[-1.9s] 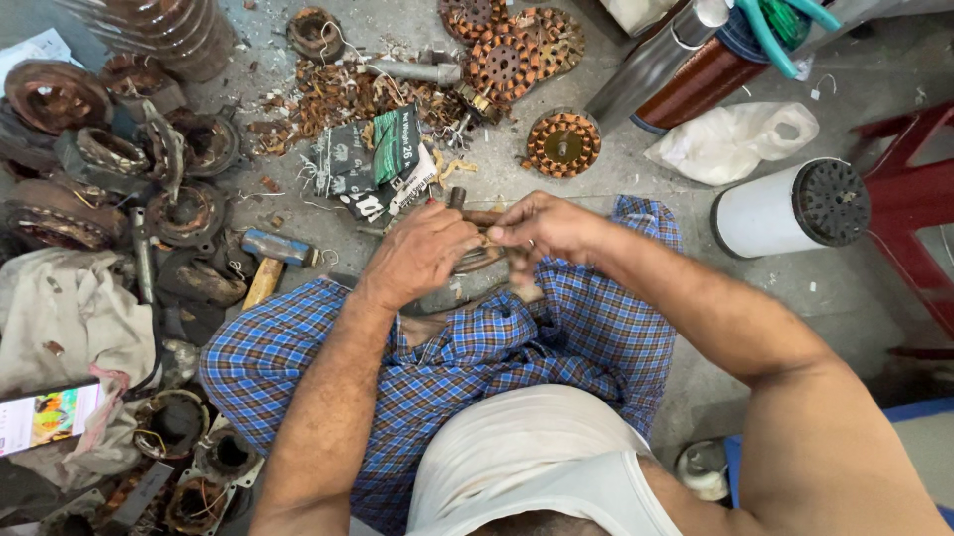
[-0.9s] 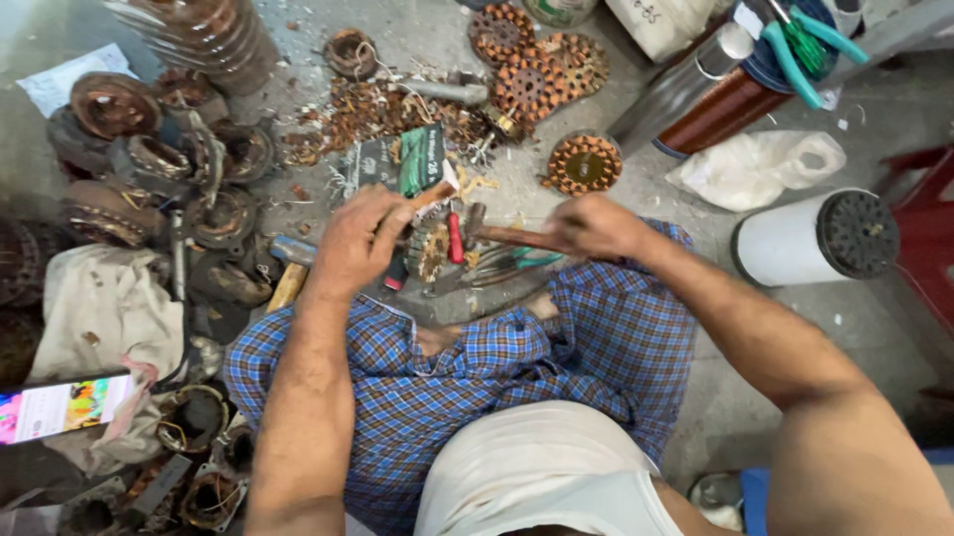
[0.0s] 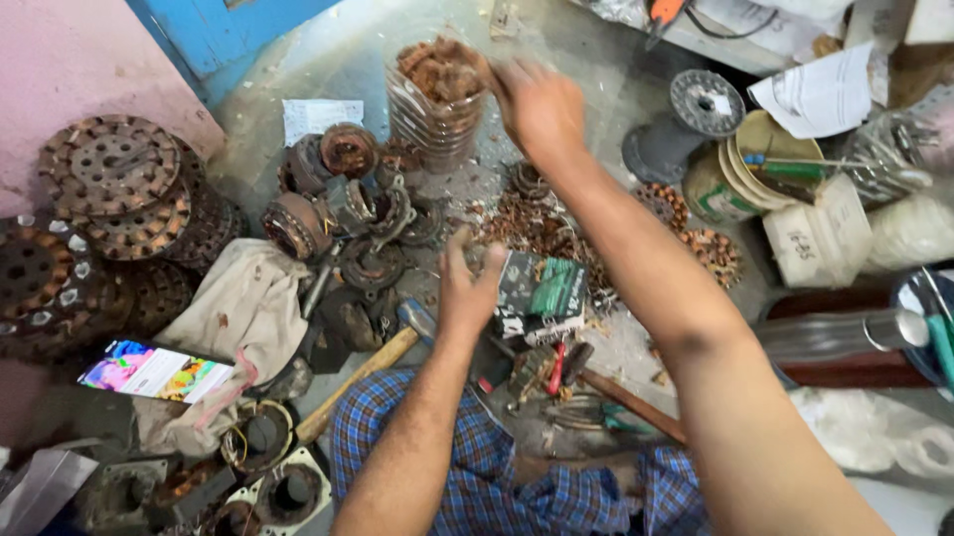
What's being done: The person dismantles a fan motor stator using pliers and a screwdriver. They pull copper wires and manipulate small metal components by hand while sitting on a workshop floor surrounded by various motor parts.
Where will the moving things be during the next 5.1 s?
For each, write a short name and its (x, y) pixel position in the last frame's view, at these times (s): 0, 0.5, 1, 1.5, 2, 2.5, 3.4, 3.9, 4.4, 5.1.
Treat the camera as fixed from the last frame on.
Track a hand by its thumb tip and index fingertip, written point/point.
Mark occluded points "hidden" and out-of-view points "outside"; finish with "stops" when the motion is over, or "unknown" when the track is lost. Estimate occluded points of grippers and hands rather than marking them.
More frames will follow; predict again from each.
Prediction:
fan motor stator with shaft: (531, 375) (531, 375) (531, 375) (535, 384) (532, 365) (548, 343) (531, 322) (546, 332) (548, 335) (549, 339)
teal-handled pliers: (604, 418) (604, 418) (604, 418) (604, 418) (604, 418) (604, 418) (597, 437) (612, 424) (631, 408) (611, 397)
small bundle of copper wire: (484, 71) (422, 81) hidden hidden hidden hidden hidden hidden hidden hidden
left hand: (501, 248)/(465, 226) (547, 295)/(527, 272) (543, 348)/(537, 317) (513, 425)/(557, 354) (552, 387)/(538, 341) (539, 316)/(566, 303) (507, 305)/(538, 298) (532, 312)/(551, 290) (533, 315)/(555, 294) (544, 324)/(557, 299)
right hand: (492, 83)/(498, 73) (416, 86)/(437, 67) (562, 227)/(561, 211) (638, 404)/(644, 396) (604, 399)/(632, 397) (584, 427)/(581, 409) (588, 432)/(598, 415) (607, 430)/(609, 415) (617, 427)/(634, 419) (612, 431)/(642, 427)

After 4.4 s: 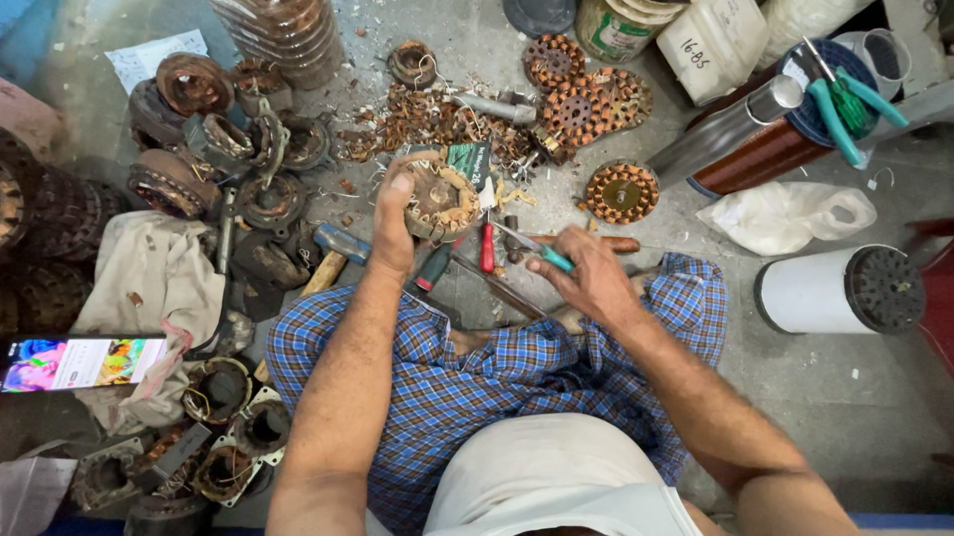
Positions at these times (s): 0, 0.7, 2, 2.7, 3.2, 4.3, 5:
fan motor stator with shaft: (438, 201) (443, 206) (451, 213) (470, 226) (488, 233) (472, 256) (472, 256)
teal-handled pliers: (540, 249) (513, 242) (524, 246) (572, 250) (557, 254) hidden hidden
small bundle of copper wire: hidden hidden hidden (534, 204) (512, 216) (507, 225) (516, 233)
left hand: (405, 180)/(429, 157) (424, 188)/(437, 163) (430, 190)/(447, 166) (464, 217)/(477, 187) (514, 249)/(511, 200) (497, 227)/(499, 222) (503, 228)/(510, 223)
right hand: (533, 270)/(550, 261) (522, 272)/(552, 262) (517, 270)/(509, 276) (583, 244)/(557, 268) (537, 272)/(544, 275) (510, 244)/(523, 236) (528, 231)/(511, 239)

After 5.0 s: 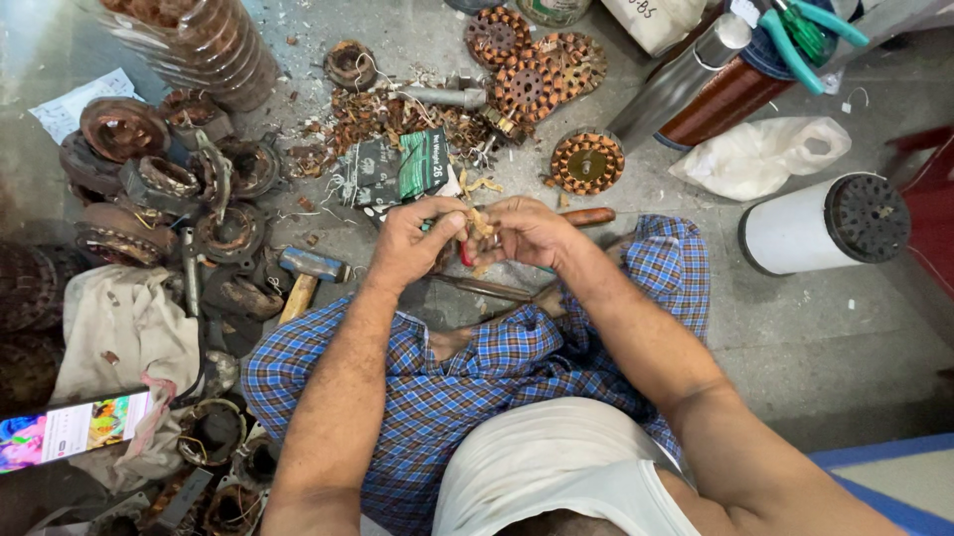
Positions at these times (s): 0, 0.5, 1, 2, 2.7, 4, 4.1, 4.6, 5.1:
fan motor stator with shaft: (443, 256) (443, 256) (443, 256) (443, 256) (443, 256) (443, 256) (443, 256) (442, 240) (419, 233)
teal-handled pliers: hidden (508, 254) (508, 254) (508, 254) (508, 254) (508, 254) (508, 254) (533, 259) (510, 261)
small bundle of copper wire: (474, 220) (461, 211) (469, 213) (453, 202) (385, 155) hidden hidden hidden hidden
left hand: (458, 217)/(465, 210) (450, 210)/(452, 201) (456, 215)/(460, 207) (444, 205)/(442, 192) (369, 159)/(366, 147) (378, 147)/(344, 130) (460, 224)/(416, 200) (426, 211)/(414, 215) (387, 207)/(373, 207)
right hand: (487, 215)/(472, 226) (542, 176)/(529, 186) (480, 203)/(473, 207) (464, 240)/(474, 198) (492, 246)/(485, 229) (503, 272)/(507, 245) (516, 285)/(517, 250) (528, 273)/(543, 255) (513, 278)/(505, 272)

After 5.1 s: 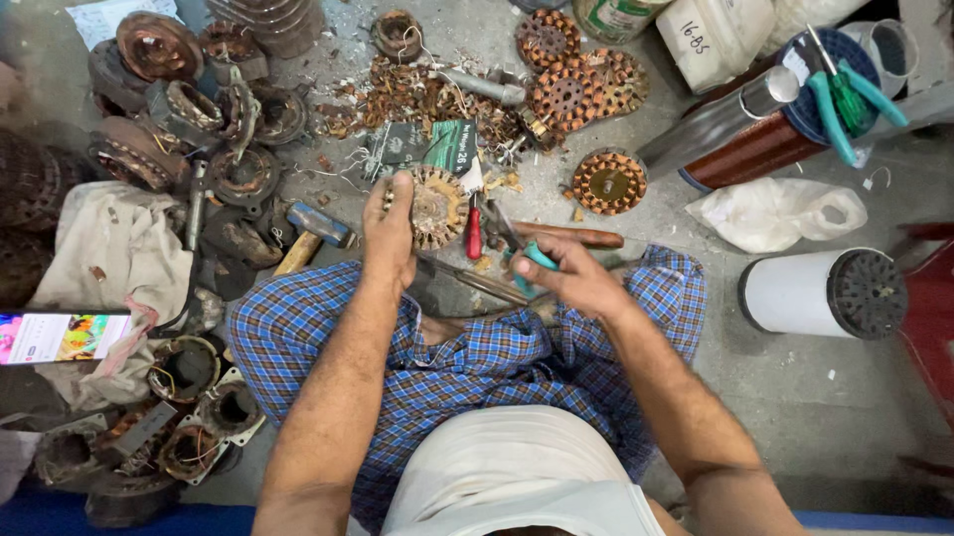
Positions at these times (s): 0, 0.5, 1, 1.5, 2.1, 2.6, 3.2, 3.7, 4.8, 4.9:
fan motor stator with shaft: (431, 208) (444, 214) (454, 230) (453, 219) (461, 231) (464, 225) (478, 233) (450, 228) hidden hidden
teal-handled pliers: (522, 253) (525, 247) (519, 278) (511, 275) (508, 266) (508, 266) (516, 270) (531, 273) (533, 265) (533, 265)
left hand: (403, 177)/(387, 174) (433, 182)/(430, 179) (457, 195)/(452, 189) (460, 188)/(442, 177) (472, 205)/(436, 186) (479, 210)/(447, 189) (493, 213)/(468, 195) (469, 226)/(450, 200) (504, 224)/(491, 219) (508, 231)/(492, 224)
right hand: (513, 271)/(506, 264) (519, 270)/(524, 260) (505, 286)/(506, 304) (534, 280)/(508, 295) (528, 283)/(534, 267) (519, 291)/(530, 279) (511, 285)/(532, 286) (524, 291)/(541, 274) (526, 228)/(531, 194) (517, 225)/(517, 193)

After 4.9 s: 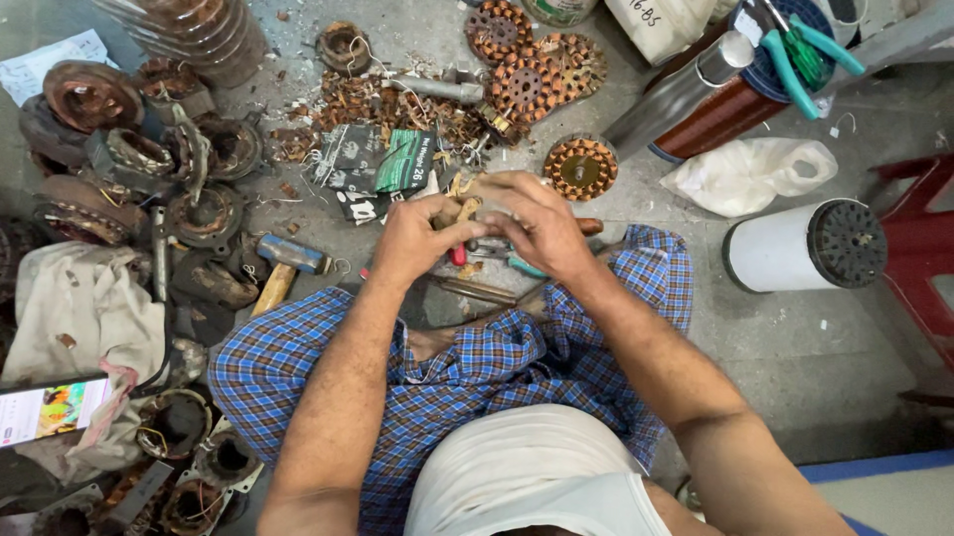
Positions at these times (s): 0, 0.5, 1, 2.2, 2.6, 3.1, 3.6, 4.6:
fan motor stator with shaft: hidden hidden hidden hidden (429, 217) (429, 217) (429, 217) (448, 227)
small bundle of copper wire: (467, 213) (476, 205) (478, 225) (490, 228) (493, 251) (378, 144) outside hidden
tan insulation paper scrap: hidden hidden (470, 222) (473, 194) (364, 139) hidden hidden hidden
left hand: (480, 231)/(463, 226) (469, 209)/(476, 215) (461, 200)/(479, 228) (468, 215)/(476, 210) (375, 156)/(374, 153) (366, 166)/(366, 160) (393, 170)/(374, 163) (454, 247)/(437, 210)
right hand: (487, 224)/(483, 192) (492, 222)/(490, 212) (489, 235)/(483, 217) (512, 212)/(509, 223) (507, 259)/(506, 263) (399, 151)/(404, 142) outside (514, 285)/(515, 260)

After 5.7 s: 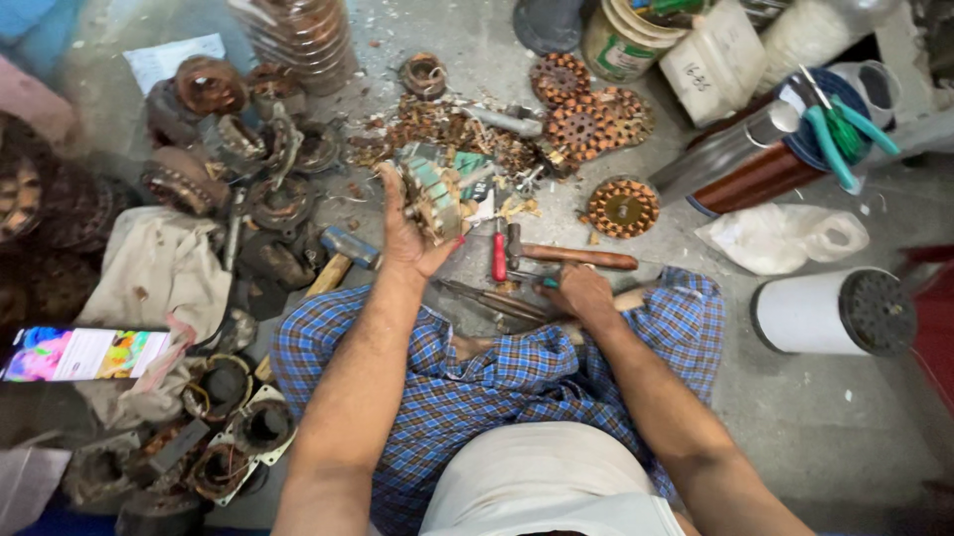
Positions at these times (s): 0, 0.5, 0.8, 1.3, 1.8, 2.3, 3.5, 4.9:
fan motor stator with shaft: (432, 201) (405, 214) (416, 227) (411, 225) (403, 233) (409, 246) (444, 239) (490, 237)
teal-handled pliers: (540, 278) (548, 264) (510, 272) (482, 289) (494, 298) (477, 319) (502, 280) (518, 275)
left hand: (381, 170)/(442, 169) (355, 160)/(417, 185) (353, 168)/(429, 199) (344, 170)/(419, 197) (341, 169)/(417, 194) (354, 180)/(422, 211) (438, 198)/(454, 208) (504, 232)/(506, 222)
right hand: (540, 290)/(564, 278) (548, 275)/(541, 287) (510, 302)/(513, 283) (476, 296)/(469, 330) (491, 317)/(488, 316) (499, 307)/(478, 348) (500, 297)/(503, 302) (511, 284)/(508, 305)

